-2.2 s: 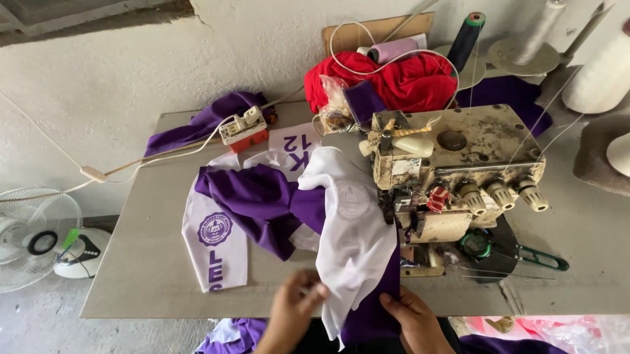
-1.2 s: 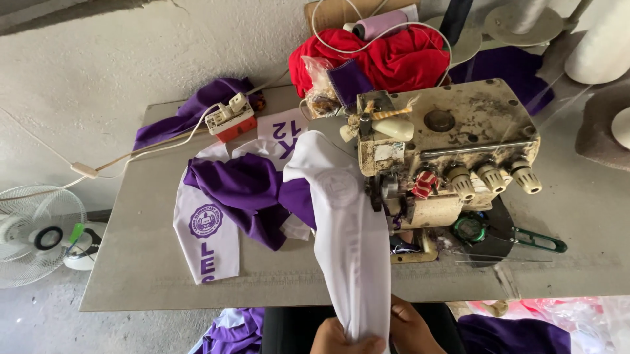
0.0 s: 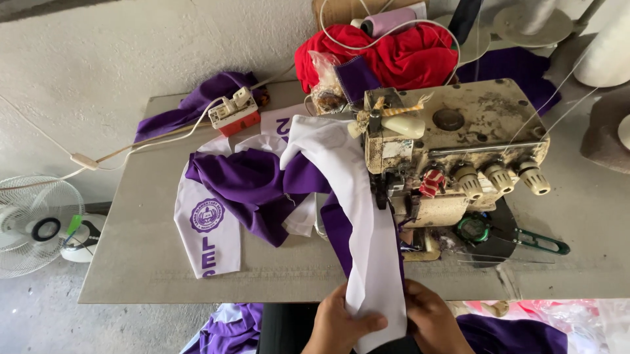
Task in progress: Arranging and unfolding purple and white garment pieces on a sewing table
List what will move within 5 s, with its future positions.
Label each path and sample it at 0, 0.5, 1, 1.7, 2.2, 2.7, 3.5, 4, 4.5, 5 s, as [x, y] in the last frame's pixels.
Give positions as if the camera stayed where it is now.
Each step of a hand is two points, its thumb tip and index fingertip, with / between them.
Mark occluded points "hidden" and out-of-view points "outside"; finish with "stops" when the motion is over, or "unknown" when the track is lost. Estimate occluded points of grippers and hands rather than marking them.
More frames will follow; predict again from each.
purple garment with white sleeve panel: [317, 192] [317, 189] [317, 190] [319, 190] [316, 187] [312, 186] [303, 182] [303, 183] [294, 184] [290, 179]
left hand: [387, 321]/[367, 289] [392, 332]/[369, 302] [389, 337]/[366, 300] [350, 314]/[377, 281] [345, 261]/[342, 243] [357, 227]/[363, 199] [388, 243]/[375, 253] [386, 248]/[380, 257] [366, 242]/[365, 211] [372, 248]/[369, 223]
right hand: [399, 303]/[385, 287] [396, 324]/[386, 321] [396, 326]/[393, 325] outside/[400, 346] [374, 318]/[375, 316] outside/[377, 343] [375, 305]/[372, 300] [374, 308]/[370, 304] [378, 286]/[384, 265] [382, 250]/[386, 247]

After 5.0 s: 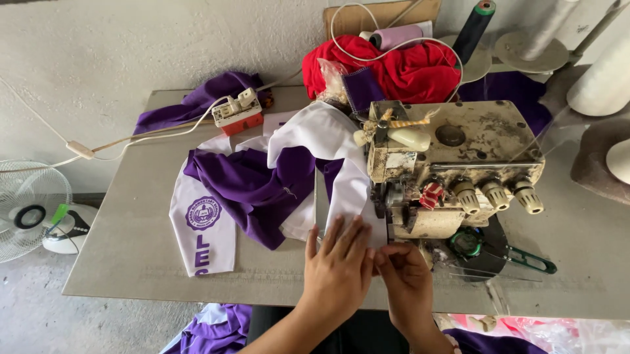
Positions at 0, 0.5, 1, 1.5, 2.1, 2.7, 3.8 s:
purple garment with white sleeve panel: [293, 179] [279, 178] [272, 179] [273, 203] [277, 212] [250, 282] [270, 286]
left hand: [371, 252]/[370, 228] [369, 213]/[367, 192] [349, 208]/[347, 178] [390, 308]/[389, 272] [311, 254]/[321, 238] [172, 226]/[161, 186] [258, 256]/[252, 229]
right hand: [379, 256]/[383, 253] [378, 244]/[382, 223] [375, 249]/[384, 223] [384, 251]/[381, 250] [421, 243]/[413, 240] [234, 250]/[228, 256] [359, 335]/[358, 276]

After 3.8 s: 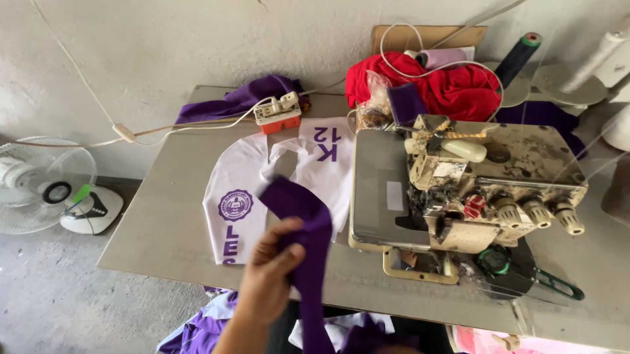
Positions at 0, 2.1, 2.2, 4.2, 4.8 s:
purple garment with white sleeve panel: [313, 280] [374, 309] stops
white K12 printed fabric panel: [326, 165] [325, 173] [321, 174] [323, 307] [369, 310]
left hand: [300, 252]/[295, 227] [317, 177]/[311, 187] [308, 164]/[303, 174] [298, 266]/[320, 259] [380, 302]/[361, 287]

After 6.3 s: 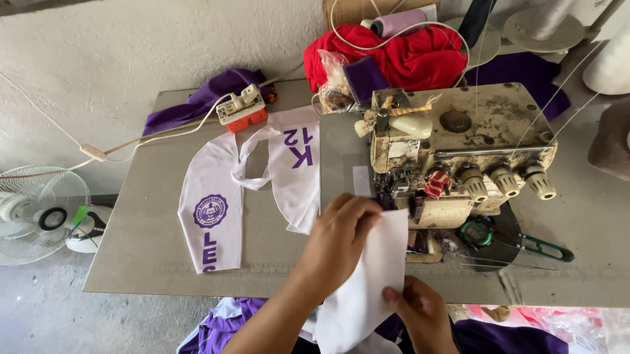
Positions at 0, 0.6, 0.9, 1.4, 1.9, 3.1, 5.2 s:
purple garment with white sleeve panel: [386, 329] [321, 326] [318, 323] [321, 324] hidden [376, 332] [344, 326]
white K12 printed fabric panel: [366, 285] [358, 287] [361, 284] [367, 279] [368, 278] [361, 255] [349, 235]
left hand: [373, 215]/[377, 212] [365, 217]/[359, 221] [364, 212]/[362, 217] [375, 208]/[370, 196] [380, 248]/[375, 221] [375, 251]/[370, 222] [303, 254]/[295, 231]
right hand: [386, 292]/[386, 289] [367, 321]/[365, 324] [371, 318]/[369, 323] [379, 312]/[372, 315] [380, 313]/[375, 295] [378, 305]/[365, 296] [399, 305]/[324, 264]

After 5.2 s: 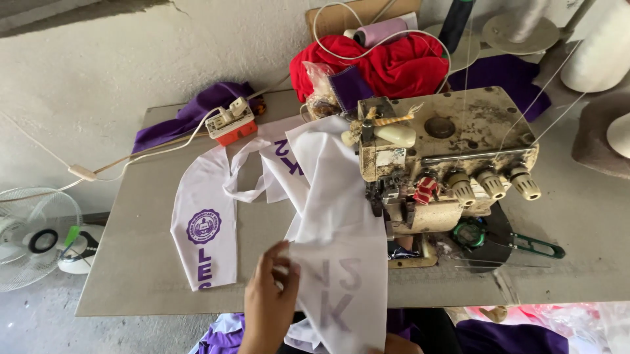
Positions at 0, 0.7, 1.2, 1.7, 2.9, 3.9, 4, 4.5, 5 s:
purple garment with white sleeve panel: [340, 339] [330, 341] [324, 342] [326, 337] [353, 333] [265, 294] [268, 301] [283, 314] [318, 318]
white K12 printed fabric panel: [340, 246] [338, 232] [342, 228] [342, 227] [339, 218] [330, 198] [332, 195] [334, 204] [336, 198]
left hand: [296, 267]/[286, 245] [367, 261]/[364, 231] [365, 247]/[364, 216] [362, 224]/[361, 191] [345, 174]/[337, 142] [364, 250]/[355, 224] [377, 248]/[368, 218] [368, 246]/[363, 215] [366, 218]/[357, 185]

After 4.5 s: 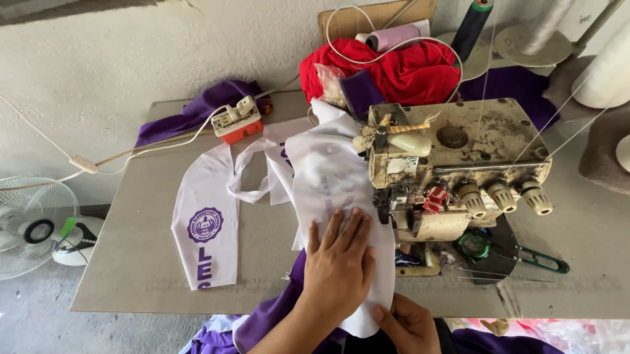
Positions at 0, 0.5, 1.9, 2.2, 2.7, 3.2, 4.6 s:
purple garment with white sleeve panel: [283, 315] [319, 321] [330, 310] [347, 289] [336, 300] [346, 301] [326, 298]
white K12 printed fabric panel: [340, 206] [341, 201] [338, 200] [338, 178] [341, 191] [335, 194] [340, 191]
left hand: [372, 250]/[369, 219] [371, 222]/[363, 188] [332, 293]/[343, 290] [329, 195]/[323, 191] [338, 271]/[337, 238] [324, 262]/[363, 238] [379, 268]/[376, 278]
right hand: [376, 309]/[381, 323] [382, 273]/[377, 282] [397, 278]/[394, 265] [382, 284]/[383, 284] [380, 283]/[375, 275] [379, 283]/[375, 279] [389, 275]/[385, 256]

